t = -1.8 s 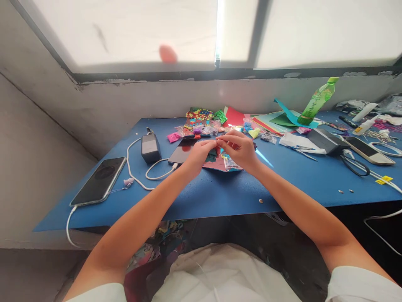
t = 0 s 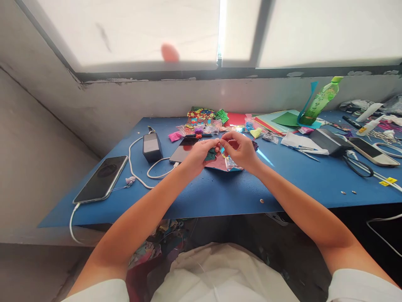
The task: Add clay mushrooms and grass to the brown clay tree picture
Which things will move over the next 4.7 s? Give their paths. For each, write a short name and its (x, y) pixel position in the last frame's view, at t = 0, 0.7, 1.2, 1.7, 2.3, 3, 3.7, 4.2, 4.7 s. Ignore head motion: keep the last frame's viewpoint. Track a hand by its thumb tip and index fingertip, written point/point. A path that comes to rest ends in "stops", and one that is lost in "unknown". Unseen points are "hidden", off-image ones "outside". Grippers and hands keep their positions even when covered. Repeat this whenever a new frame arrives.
left hand: (223, 141)/(218, 147) (225, 139)/(219, 146) (225, 137)/(220, 149) (216, 145)/(214, 136) (214, 145)/(214, 138) (215, 146)/(215, 140) (216, 146)/(217, 142) (217, 146)/(218, 145) (217, 147)/(219, 147)
right hand: (218, 141)/(222, 143) (219, 140)/(223, 142) (218, 141)/(220, 142) (215, 144)/(221, 152) (215, 149)/(220, 150) (217, 150)/(228, 150) (214, 149)/(228, 151) (218, 144)/(223, 147) (220, 147)/(221, 151)

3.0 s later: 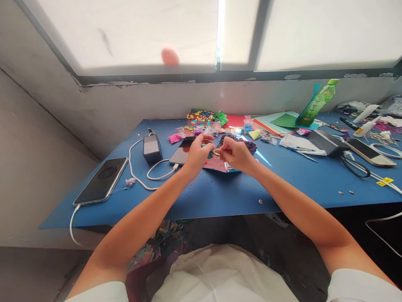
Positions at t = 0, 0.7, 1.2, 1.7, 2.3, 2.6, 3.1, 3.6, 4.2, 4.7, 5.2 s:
small bag of dark green clay: (210, 153) (210, 153) (210, 155) (210, 154) (209, 147) (208, 148) (199, 149) (195, 151) (206, 144) (194, 151) (193, 150)
left hand: (214, 147)/(214, 141) (215, 147)/(216, 143) (216, 148)/(217, 146) (216, 149)/(218, 148) (217, 146)/(216, 138) (213, 143)/(218, 139) (206, 123)/(204, 144) (196, 127)/(192, 145) (202, 142)/(203, 126) (195, 121)/(194, 144) (197, 129)/(192, 142)
right hand: (215, 151)/(227, 151) (213, 150)/(227, 152) (216, 146)/(222, 148) (219, 148)/(220, 152) (226, 137)/(229, 142) (247, 132)/(248, 137) (262, 134)/(261, 133) (258, 137)/(255, 142) (253, 140)/(257, 138) (257, 130)/(257, 138) (204, 159)/(213, 163)

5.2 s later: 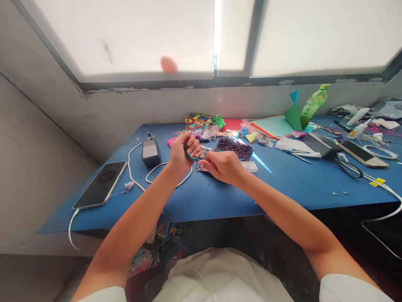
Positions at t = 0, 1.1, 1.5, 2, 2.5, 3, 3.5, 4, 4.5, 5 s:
small bag of dark green clay: (190, 154) (205, 148) (210, 147) (207, 147) (209, 150) (211, 150) (211, 149) (209, 151) (204, 151) (199, 154)
left hand: (194, 133)/(188, 146) (215, 140)/(206, 146) (209, 139)/(209, 140) (207, 137)/(204, 140) (210, 140)/(202, 145) (214, 142)/(203, 147) (213, 142)/(208, 144) (220, 147)/(209, 144) (211, 140)/(207, 143) (207, 139)/(201, 145)
right hand: (201, 162)/(209, 166) (209, 153)/(217, 158) (215, 150)/(221, 156) (215, 147)/(215, 150) (215, 150)/(223, 156) (216, 147)/(218, 150) (215, 146)/(217, 150) (215, 147)/(218, 152) (219, 143)/(221, 147) (215, 144)/(220, 151)

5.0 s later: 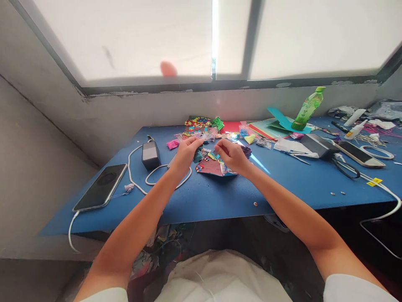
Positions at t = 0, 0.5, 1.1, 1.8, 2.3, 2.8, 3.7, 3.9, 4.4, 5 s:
small bag of dark green clay: (198, 155) (200, 156) (204, 159) (204, 159) (205, 160) stops
left hand: (205, 141)/(200, 147) (204, 145)/(203, 147) (208, 147)/(207, 153) (207, 148)/(206, 153) (207, 148)/(206, 154) (206, 149)/(206, 155) (208, 149)/(207, 155) (208, 149)/(208, 155) (212, 148)/(212, 154) (214, 146)/(213, 152)

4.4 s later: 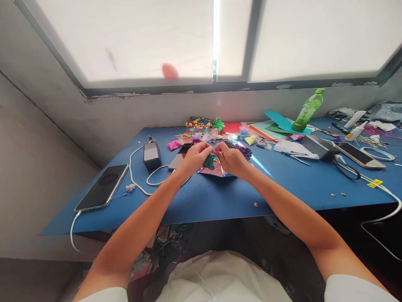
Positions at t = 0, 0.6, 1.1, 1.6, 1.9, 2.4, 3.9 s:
small bag of dark green clay: (209, 162) (208, 161) (209, 160) (210, 160) (210, 159) (211, 160) (201, 166)
right hand: (214, 152)/(215, 152) (213, 150)/(214, 149) (208, 155)/(217, 163) (211, 157)/(219, 163) (209, 156)/(219, 162) (212, 147)/(211, 148) (214, 152)/(213, 156)

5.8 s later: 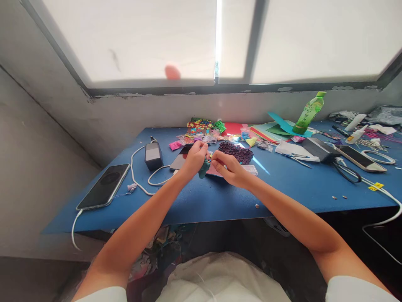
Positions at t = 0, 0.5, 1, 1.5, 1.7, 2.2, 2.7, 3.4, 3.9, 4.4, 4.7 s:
small bag of dark green clay: (203, 169) (203, 170) (204, 171) (204, 172) (205, 171) (203, 163) (200, 160) (211, 147) (197, 144) (189, 155) (192, 160)
left hand: (208, 144)/(207, 149) (220, 145)/(212, 154) (218, 145)/(210, 155) (219, 148)/(211, 154) (215, 148)/(212, 154) (208, 141)/(206, 148) (201, 146)/(197, 141) (209, 140)/(210, 144) (192, 133)/(196, 138) (192, 132)/(190, 148) (204, 142)/(203, 151)
right hand: (210, 161)/(218, 168) (207, 163)/(220, 172) (212, 150)/(214, 152) (213, 150)/(215, 153) (212, 150)/(215, 152) (219, 144)/(221, 151) (215, 148)/(218, 152) (210, 156)/(211, 159) (213, 151)/(215, 154) (218, 147)/(221, 151) (213, 150)/(217, 153)

